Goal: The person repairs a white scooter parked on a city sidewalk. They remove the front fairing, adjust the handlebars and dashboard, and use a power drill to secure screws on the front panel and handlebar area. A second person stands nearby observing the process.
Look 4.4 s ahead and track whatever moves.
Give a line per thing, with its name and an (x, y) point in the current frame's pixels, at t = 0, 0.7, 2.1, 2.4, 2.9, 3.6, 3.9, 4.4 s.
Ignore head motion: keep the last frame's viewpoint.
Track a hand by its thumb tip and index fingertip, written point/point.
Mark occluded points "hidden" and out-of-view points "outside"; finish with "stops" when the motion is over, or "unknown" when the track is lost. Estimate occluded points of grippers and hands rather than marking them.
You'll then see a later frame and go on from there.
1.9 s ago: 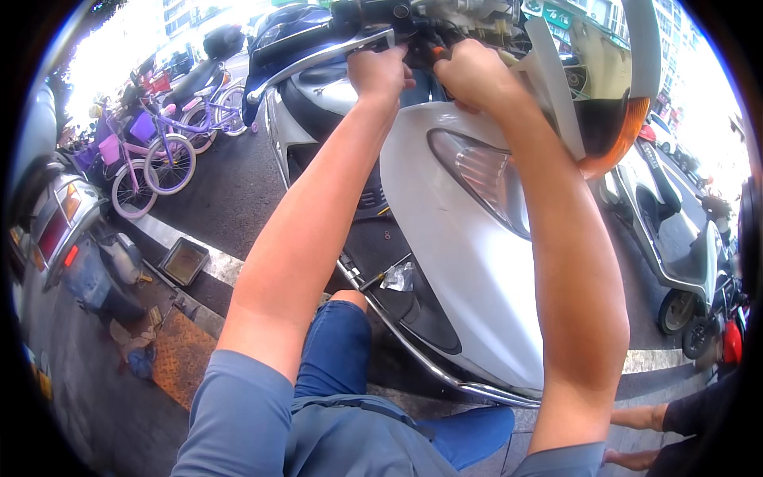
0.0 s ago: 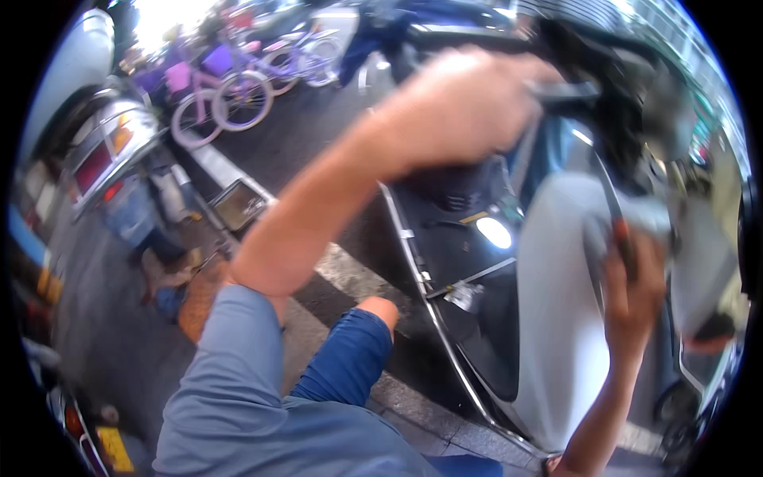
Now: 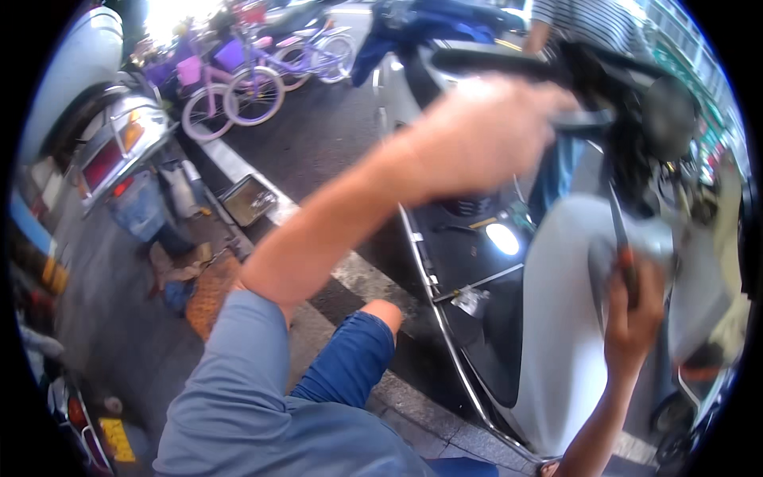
orange-handled pliers: (625, 253) (467, 402) (368, 135) (372, 133) (379, 132) (327, 201) (297, 246) (256, 317)
right hand: (619, 276)/(623, 263) (445, 406)/(445, 419) (325, 97)/(327, 102) (325, 92)/(328, 96) (332, 95)/(336, 100) (283, 192)/(274, 203) (240, 300)/(239, 285) (249, 304)/(249, 296)

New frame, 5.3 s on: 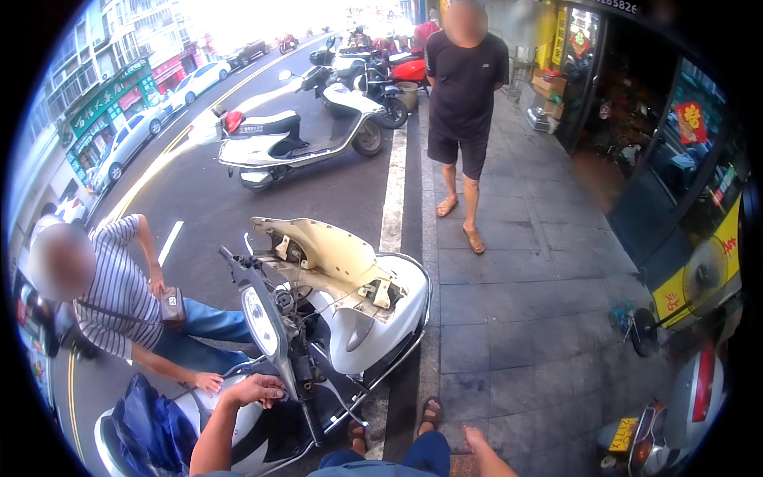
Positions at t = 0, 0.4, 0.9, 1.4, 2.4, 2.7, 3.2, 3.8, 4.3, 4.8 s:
orange-handled pliers: (475, 421) (489, 396) (482, 386) stops
left hand: (283, 394)/(287, 392) (291, 390)/(297, 387) (307, 383)/(316, 377) (314, 390)/(322, 394) (318, 378)/(322, 377) (319, 382)/(324, 379) (312, 385)/(317, 385) (322, 376)/(326, 378) (319, 375)/(323, 379) (315, 374)/(320, 378)
right hand: (465, 428)/(464, 434) (487, 417)/(492, 417) (427, 425)/(430, 423) (361, 391)/(365, 388) (361, 386)/(365, 386) (358, 389)/(363, 389) (355, 391)/(361, 392) (357, 376)/(366, 376) (358, 370)/(367, 368) (365, 390)/(370, 390)

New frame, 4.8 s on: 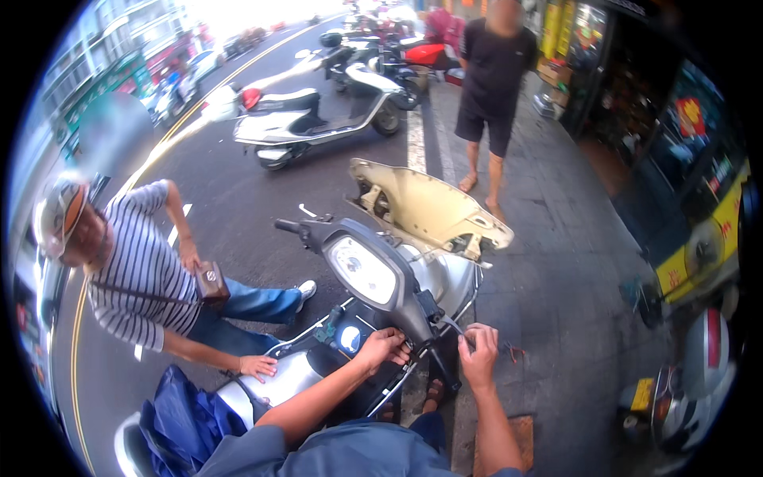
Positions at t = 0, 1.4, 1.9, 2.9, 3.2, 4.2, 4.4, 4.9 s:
thin metal tool: hidden hidden hidden hidden hidden (427, 315) (427, 314) (426, 295)
left hand: (400, 336)/(404, 340) (406, 306)/(412, 309) (407, 307)/(413, 310) (429, 314)/(426, 308) (427, 312)/(424, 306) (422, 298)/(421, 296) (419, 301)/(417, 300) (412, 293)/(411, 291)
right hand: (463, 340)/(471, 338) (427, 317)/(439, 307) (425, 316)/(438, 307) (444, 321)/(448, 315) (443, 316)/(445, 310) (440, 308)/(442, 303) (438, 310)/(439, 304) (435, 296)/(446, 284)

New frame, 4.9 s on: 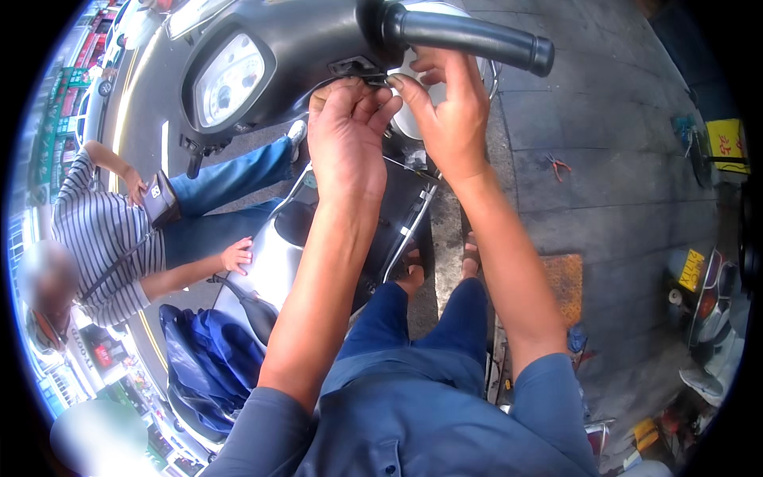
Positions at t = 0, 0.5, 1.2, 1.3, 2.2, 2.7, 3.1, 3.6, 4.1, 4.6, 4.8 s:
thin metal tool: (379, 81) (374, 61) (386, 79) (385, 77) (343, 192) (476, 24) outside hidden hidden hidden hidden
left hand: (351, 85)/(350, 82) (349, 69)/(350, 68) (365, 77)/(366, 84) (363, 77)/(369, 86) (337, 240)/(351, 216) (246, 114)/(260, 111) (414, 233)/(419, 210) (450, 73)/(435, 79) (411, 98)/(393, 107) (484, 100)/(460, 118) (498, 65)/(473, 87)
right hand: (398, 79)/(413, 50) (395, 58)/(404, 31) (398, 89)/(414, 41) (394, 89)/(413, 39) (372, 138)/(344, 95) outside outside outside outside unknown

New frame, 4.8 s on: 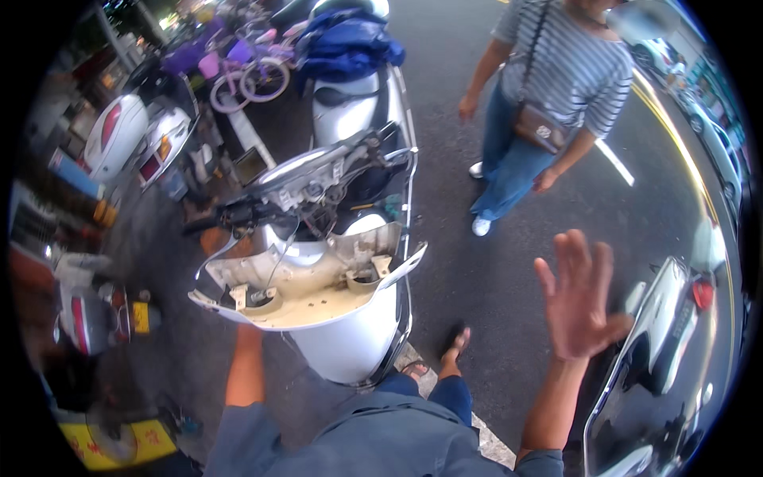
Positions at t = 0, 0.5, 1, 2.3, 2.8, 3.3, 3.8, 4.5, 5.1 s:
white headlight fairing: (308, 284) (310, 285) (324, 253) (337, 245) (338, 239) (345, 256) (345, 270) (325, 223) (322, 216)
left hand: (239, 282)/(254, 271) (261, 313)/(273, 289) (285, 323)/(294, 289) (300, 311)/(308, 277) (295, 319)/(304, 289) (295, 309)/(303, 290) (281, 330)/(294, 310) (262, 273)/(246, 277) (251, 273)/(244, 275)
right hand: (626, 319)/(588, 241) (433, 248)/(415, 258) (423, 195)/(407, 207) (427, 177)/(413, 188) (416, 181)/(405, 197) (414, 190)/(404, 197) (429, 187)/(414, 201) (371, 189)/(366, 197) (351, 236)/(342, 240)

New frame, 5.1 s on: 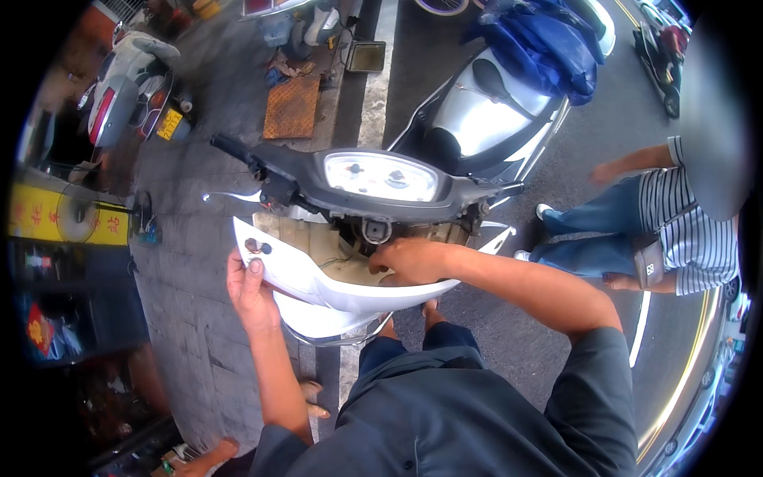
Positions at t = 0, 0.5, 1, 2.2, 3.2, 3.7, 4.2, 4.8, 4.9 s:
white headlight fairing: (364, 277) (360, 272) (357, 268) (357, 267) (347, 266) (364, 251) stops
left hand: (257, 261)/(251, 246) (256, 263)/(250, 247) (260, 257)/(254, 243) (267, 251)/(263, 232) (255, 240)/(256, 230) (249, 212)/(255, 204) (292, 263)/(308, 242) (284, 267)/(303, 245) (283, 266)/(301, 245)
right hand: (382, 282)/(373, 268) (390, 271)/(385, 264) (441, 248)/(437, 234) (429, 245)/(428, 229) (441, 247)/(442, 234) (476, 245)/(487, 231) (479, 242)/(477, 233) (471, 242)/(480, 230) (471, 245)/(480, 231)

